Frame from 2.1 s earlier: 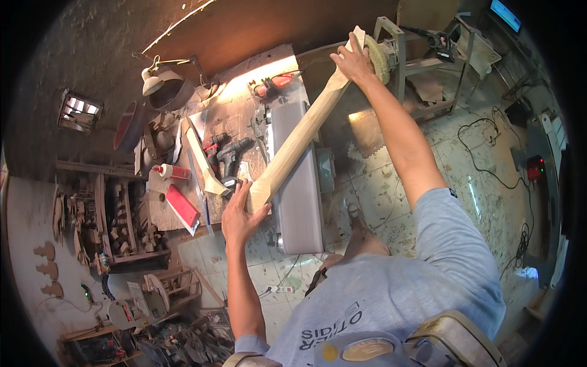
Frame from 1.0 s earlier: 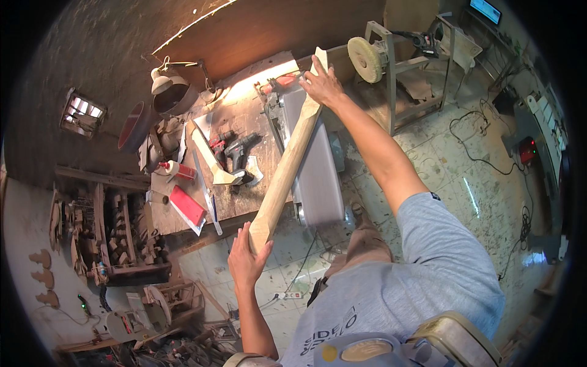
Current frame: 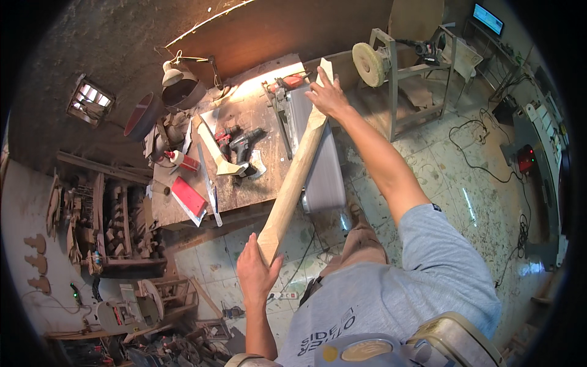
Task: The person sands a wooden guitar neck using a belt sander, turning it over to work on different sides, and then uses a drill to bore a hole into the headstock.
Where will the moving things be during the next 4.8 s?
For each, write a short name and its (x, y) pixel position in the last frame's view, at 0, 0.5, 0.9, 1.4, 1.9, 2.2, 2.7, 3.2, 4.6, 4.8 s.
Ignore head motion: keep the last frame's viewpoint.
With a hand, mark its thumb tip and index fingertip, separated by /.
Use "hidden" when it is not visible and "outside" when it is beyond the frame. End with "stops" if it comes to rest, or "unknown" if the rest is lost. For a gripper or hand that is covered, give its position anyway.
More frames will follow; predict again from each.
long wooden guitar neck with blue vine inlay: (301, 165) (305, 153) (294, 157) (281, 170) (264, 193) (271, 211) (278, 218) (277, 180) (313, 151) (311, 146)
left hand: (278, 257)/(252, 234) (265, 271)/(258, 238) (292, 272)/(285, 243) (295, 282)/(301, 258) (298, 246)/(288, 232) (301, 246)/(286, 232) (298, 246)/(283, 237) (294, 271)/(285, 244) (289, 227)/(289, 195) (293, 226)/(290, 194)
right hand: (306, 96)/(311, 87) (352, 50)/(347, 44) (311, 98)/(290, 103) (276, 114)/(273, 107) (253, 206)/(240, 184) (262, 226)/(244, 210) (268, 239)/(247, 220) (268, 117)/(262, 115) (320, 48)/(302, 60) (314, 51)/(296, 64)

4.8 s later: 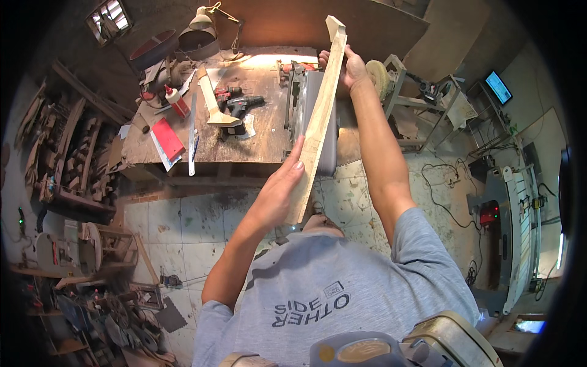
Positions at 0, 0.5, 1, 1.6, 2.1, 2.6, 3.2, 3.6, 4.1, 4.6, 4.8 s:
long wooden guitar neck with blue vine inlay: (322, 112) (326, 103) (332, 89) (352, 71) (357, 68) (349, 70) (316, 101) (320, 98) (326, 100) stops
left hand: (298, 164)/(299, 138) (305, 134)/(311, 113) (311, 104)/(323, 92) (334, 77)/(357, 74) (334, 68)/(367, 72) (326, 73)/(351, 69) (306, 184)/(297, 139) (312, 198)/(300, 149) (323, 197)/(310, 147) (329, 194)/(315, 142) (331, 188)/(316, 138)
right hand: (348, 45)/(328, 49) (338, 44)/(322, 43) (338, 43)/(323, 40) (341, 33)/(327, 32) (344, 46)/(330, 39) (342, 34)/(323, 34) (335, 26)/(317, 22) stops

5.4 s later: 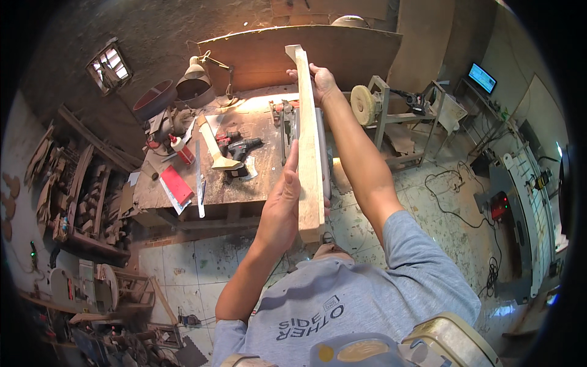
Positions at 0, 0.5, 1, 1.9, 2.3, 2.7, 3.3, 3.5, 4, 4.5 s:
long wooden guitar neck with blue vine inlay: (308, 133) (311, 126) (307, 111) (296, 94) (292, 97) (294, 83) (250, 83) (217, 101) (261, 176) (272, 181)
left hand: (284, 169)/(296, 143) (282, 140)/(303, 128) (270, 110)/(316, 118) (264, 105)/(300, 95) (268, 124)/(299, 105) (275, 143)/(285, 134) (250, 134)/(248, 121) (250, 137)/(245, 106) (257, 209)/(235, 204) (276, 206)/(252, 209)
right hand: (311, 63)/(295, 66) (314, 74)/(302, 74) (317, 76)/(305, 74) (320, 64)/(305, 61) (306, 53)/(286, 55) (299, 52)/(281, 47) (271, 88)/(256, 76) (263, 128)/(247, 105) (291, 110)/(294, 100) (298, 115)/(300, 117)

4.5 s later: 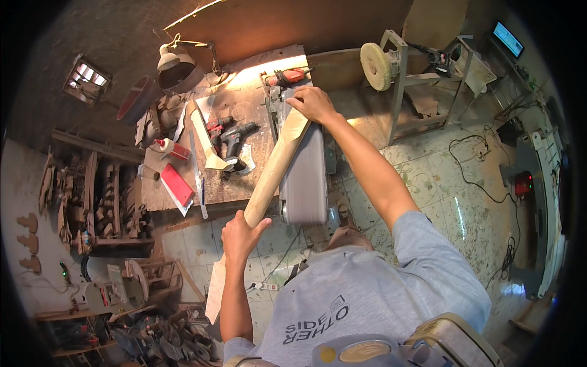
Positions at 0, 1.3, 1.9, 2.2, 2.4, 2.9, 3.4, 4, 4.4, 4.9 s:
long wooden guitar neck with blue vine inlay: (264, 191) (294, 150) (316, 127) (304, 130) (290, 145) (272, 187) (271, 197) (308, 144) (308, 144) (295, 155)
left hand: (270, 221)/(246, 224) (300, 136)/(281, 117) (331, 129)/(306, 98) (316, 136)/(292, 107) (299, 149)/(277, 123) (274, 206)/(264, 191) (275, 210)/(259, 183) (320, 148)/(298, 117) unknown
right hand: (288, 100)/(293, 99) (347, 64)/(349, 65) (358, 53)/(364, 56) (342, 57)/(347, 58) (328, 66)/(331, 65) (295, 99)/(297, 96) (306, 88)/(308, 86) (350, 53)/(353, 56) (350, 51)/(353, 53) (341, 63)/(344, 61)

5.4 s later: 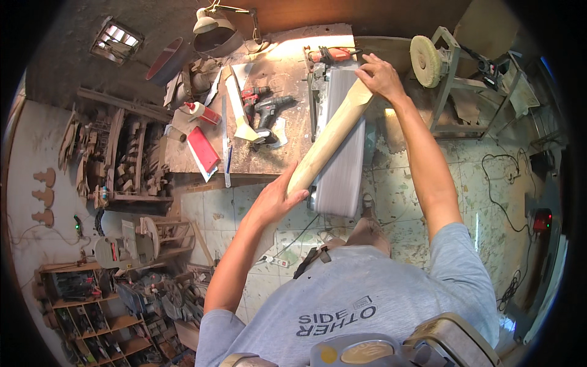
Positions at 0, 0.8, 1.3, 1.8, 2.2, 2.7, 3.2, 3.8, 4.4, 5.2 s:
long wooden guitar neck with blue vine inlay: (303, 176) (296, 179) (333, 131) (351, 122) (356, 124) (321, 144) (301, 181) (295, 197) (283, 199) (275, 198)
left hand: (308, 194)/(293, 163) (302, 192)/(291, 159) (347, 143)/(340, 110) (363, 133)/(353, 99) (364, 136)/(355, 102) (325, 160)/(317, 125) (300, 211)/(287, 175) (295, 226)/(282, 188) (283, 231)/(272, 189) (296, 233)/(296, 207)
right hand: (357, 73)/(359, 68) (353, 78)/(356, 74) (406, 58)/(410, 55) (410, 47)/(413, 48) (405, 46)/(408, 46) (372, 57)/(375, 53) (335, 86)/(339, 81) (333, 99)/(337, 91) (328, 105)/(333, 92) (242, 182)/(256, 123)

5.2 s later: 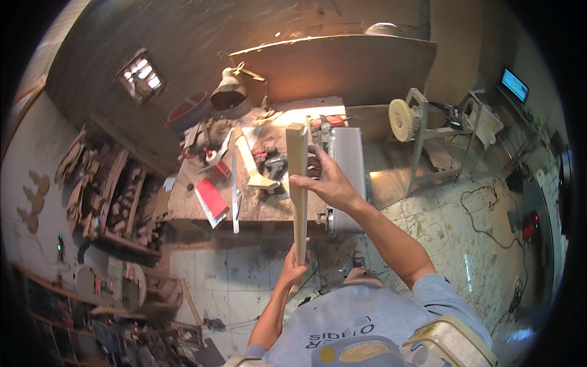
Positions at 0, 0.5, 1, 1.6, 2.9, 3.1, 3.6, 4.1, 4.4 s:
long wooden guitar neck with blue vine inlay: (300, 220) (279, 239) (280, 245) (230, 232) (285, 297) (283, 291) (268, 246) (320, 192) (333, 192)
left hand: (309, 265)/(308, 241) (311, 252)/(301, 247) (311, 248)/(301, 242) (237, 228)/(237, 224) (260, 264)/(266, 266) (245, 260)/(268, 256) (240, 232)/(261, 213) (330, 205)/(314, 182) (339, 206)/(329, 182)
right hand: (293, 183)/(299, 149) (270, 251)/(250, 207) (276, 264)/(247, 222) (306, 269)/(297, 251) (331, 354)/(323, 314) (334, 353)/(326, 311) (346, 293)/(339, 276) (399, 123)/(391, 121) (398, 116)/(412, 120)

